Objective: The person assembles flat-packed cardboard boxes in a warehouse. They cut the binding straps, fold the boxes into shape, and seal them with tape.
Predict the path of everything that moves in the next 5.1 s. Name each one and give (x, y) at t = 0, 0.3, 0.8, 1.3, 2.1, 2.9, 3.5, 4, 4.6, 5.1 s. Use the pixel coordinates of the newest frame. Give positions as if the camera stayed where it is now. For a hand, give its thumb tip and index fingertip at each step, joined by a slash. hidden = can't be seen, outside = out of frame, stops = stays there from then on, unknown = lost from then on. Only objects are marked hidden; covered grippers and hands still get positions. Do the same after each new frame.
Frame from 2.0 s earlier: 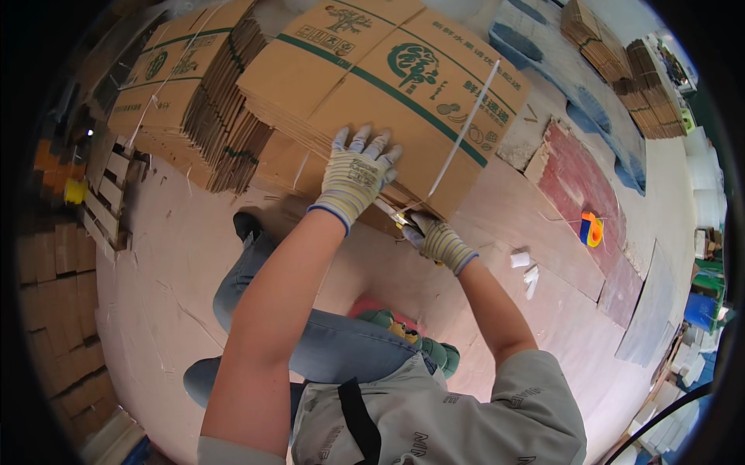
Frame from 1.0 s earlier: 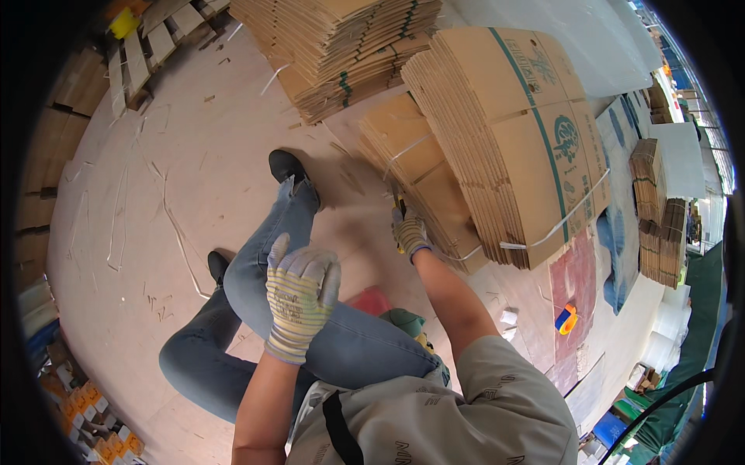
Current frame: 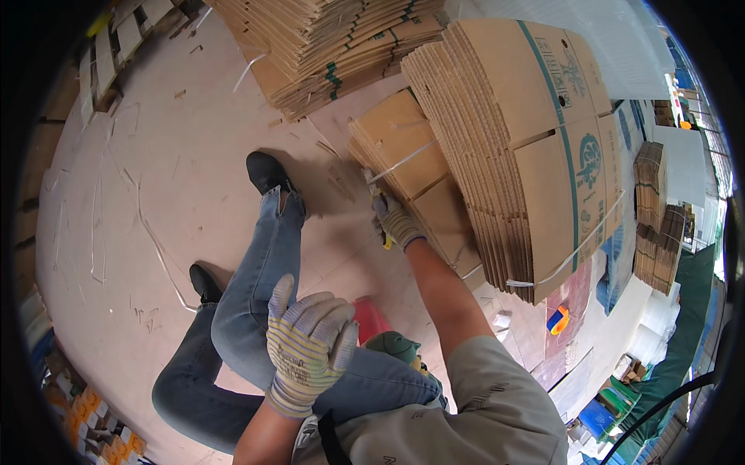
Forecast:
yellow utility knife: (378, 202) (393, 255) (445, 294) (451, 292) (458, 293) (433, 324) (313, 321) (100, 237) hidden (62, 97)
left hand: (345, 324)/(349, 312) (345, 318)/(346, 308) (332, 309)/(333, 302) (337, 312)/(335, 304) (339, 310)/(338, 302) (329, 314)/(328, 308) (276, 286)/(301, 289) (106, 239)/(121, 220) unknown
right hand: (371, 202)/(371, 208) (388, 258)/(397, 254) (439, 296)/(442, 294) (444, 292)/(446, 288) (448, 297)/(453, 295) (416, 317)/(434, 310) (295, 301)/(283, 296) (116, 236)/(139, 237) unknown

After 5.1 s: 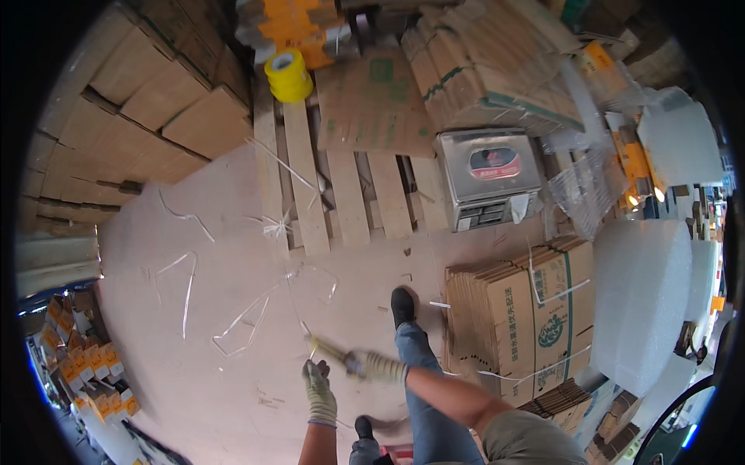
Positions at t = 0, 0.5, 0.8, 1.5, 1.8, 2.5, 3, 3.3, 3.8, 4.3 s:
yellow utility knife: (329, 349) (387, 205) (396, 207) stops
red stool with green cushion: (397, 455) (397, 455) (397, 455) (397, 455) (397, 455) (397, 455) (397, 455) (397, 455) (397, 455) outside
left hand: (311, 369)/(313, 365) (365, 404)/(369, 404) (318, 400)/(322, 399) (419, 332)/(408, 338) outside (520, 459)/(523, 452) (511, 457)/(518, 447) (510, 459)/(516, 456) outside outside
right hand: (348, 363)/(348, 365) (398, 222)/(409, 220) (417, 348)/(421, 348) outside outside outside outside outside outside outside

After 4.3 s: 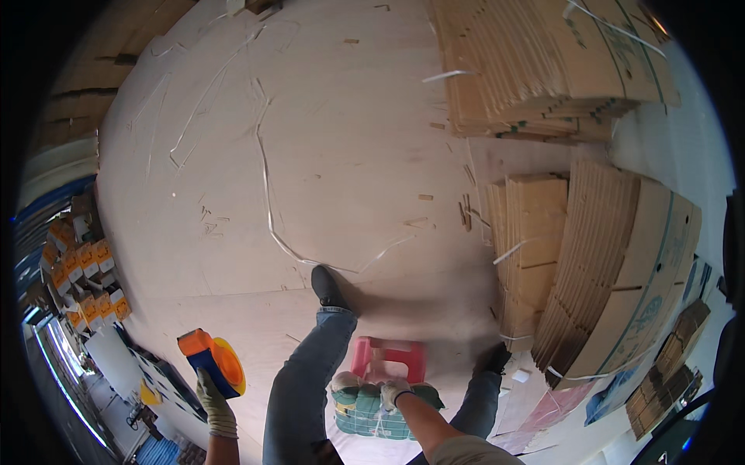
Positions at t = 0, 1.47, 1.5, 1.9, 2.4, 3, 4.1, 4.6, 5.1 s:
blue and orange tape dispenser: (213, 362) (292, 152) (292, 158) (316, 169) (349, 224) (307, 128) (239, 230) (256, 218) (270, 167)
red stool with green cushion: (384, 393) (333, 279) stops
green-printed cardboard box: (617, 46) (617, 46) (617, 46) (617, 46) (567, 13) outside outside outside outside
left hand: (198, 369)/(212, 365) (295, 167)/(284, 157) (304, 177)/(294, 160) (316, 231)/(327, 212) (339, 244)/(337, 234) (302, 157)/(306, 153) (245, 236)/(247, 219) (259, 229)/(262, 212) (286, 200)/(287, 186)
right hand: (388, 407)/(383, 387) (637, 98)/(663, 114) (641, 98)/(665, 113) (643, 95)/(650, 105) (666, 98)/(679, 108) (565, 75)/(571, 74) outside (528, 4)/(541, 1) outside

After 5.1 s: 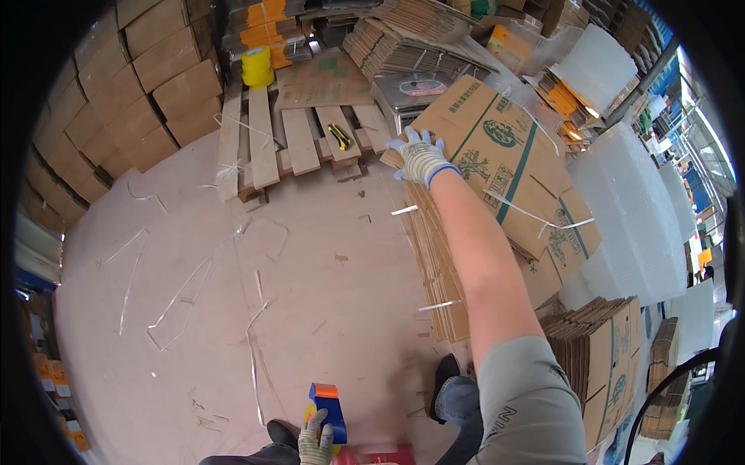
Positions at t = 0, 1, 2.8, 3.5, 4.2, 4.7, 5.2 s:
blue and orange tape dispenser: (326, 412) (317, 461) (227, 445) (285, 453) (260, 448) (208, 359) (198, 380)
green-printed cardboard box: (495, 157) (351, 372) (289, 385) (323, 400) (314, 385) (315, 375) (299, 378)
left hand: (329, 427)/(322, 412) (289, 449)/(304, 429) (245, 438)/(247, 427) (318, 459)/(305, 449) (257, 436)/(258, 435) (249, 385)/(233, 374) (236, 395)/(223, 381)
right hand: (398, 172)/(392, 144) (672, 365)/(671, 311) (294, 343)/(325, 332) (302, 435)/(301, 389) (283, 446)/(284, 424) (300, 413)/(307, 396) (292, 417)/(299, 357)

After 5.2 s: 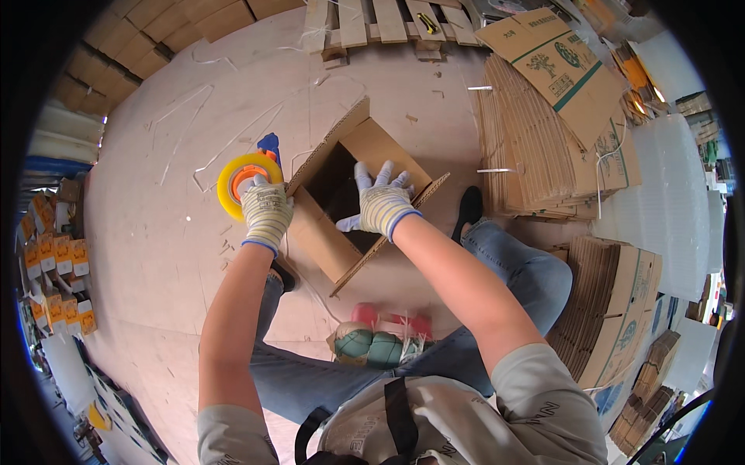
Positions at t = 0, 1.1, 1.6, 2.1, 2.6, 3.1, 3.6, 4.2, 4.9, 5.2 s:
blue and orange tape dispenser: (253, 180) (272, 197) (314, 136) (310, 144) (301, 135) (309, 233) (307, 251) (300, 258) (333, 217) (343, 217)
green-printed cardboard box: (355, 198) (353, 207) (342, 225) (342, 232) (343, 229) (340, 223) (335, 223) (350, 217) stops
left hand: (288, 200)/(279, 186) (308, 226)/(303, 205) (365, 149)/(340, 146) (361, 156)/(338, 159) (327, 162)/(328, 151) (326, 250)/(302, 246) (287, 237)/(294, 249) (290, 248)/(289, 265) (325, 214)/(313, 236) (332, 219)/(323, 233)
right hand: (344, 222)/(367, 165) (352, 180)/(351, 160) (361, 177)/(389, 166) (361, 199)/(381, 166) (365, 194)/(384, 164) (363, 190)/(385, 155) (361, 190)/(383, 156) (313, 221)/(330, 225) (389, 129)/(398, 137) (363, 170)/(370, 178)

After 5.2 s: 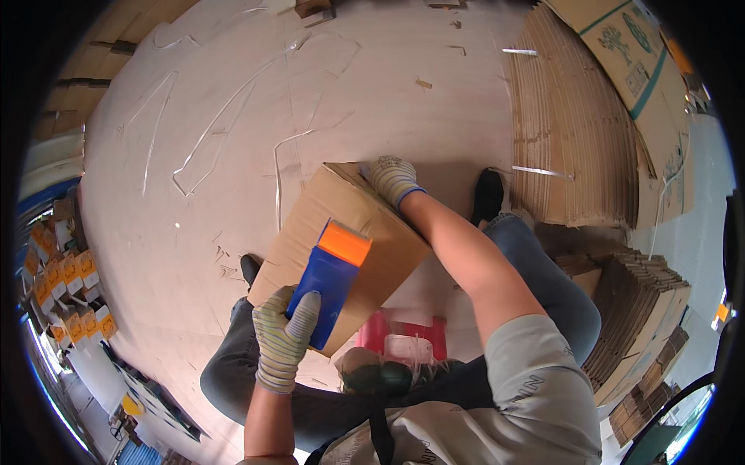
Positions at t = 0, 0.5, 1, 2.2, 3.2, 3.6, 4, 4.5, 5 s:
blue and orange tape dispenser: (331, 279) (332, 289) (283, 360) (263, 304) (255, 289) (256, 277) (217, 252) (204, 320) (304, 311)
green-printed cardboard box: (340, 250) (312, 281) (305, 295) (323, 242) (338, 218) (305, 229) (264, 240) (182, 203) (182, 203)
green-printed cardboard box: (626, 56) (626, 56) (626, 56) (626, 56) (626, 56) (626, 56) (626, 56) (626, 56) (637, 40)
left hand: (315, 294)/(310, 296) (317, 305)/(305, 312) (272, 369)/(272, 367) (267, 303)/(253, 301) (256, 282)/(243, 294) (278, 247)/(274, 253) (223, 260)/(212, 262) (188, 337)/(199, 317) (293, 304)/(283, 283)
right hand: (360, 166)/(372, 171) (330, 173)/(348, 153) (269, 270)/(258, 240) (340, 219)/(376, 181) (384, 148)/(400, 145) (332, 153)/(348, 161) (323, 228)/(334, 238) (227, 201)/(241, 164) (626, 83)/(632, 66)

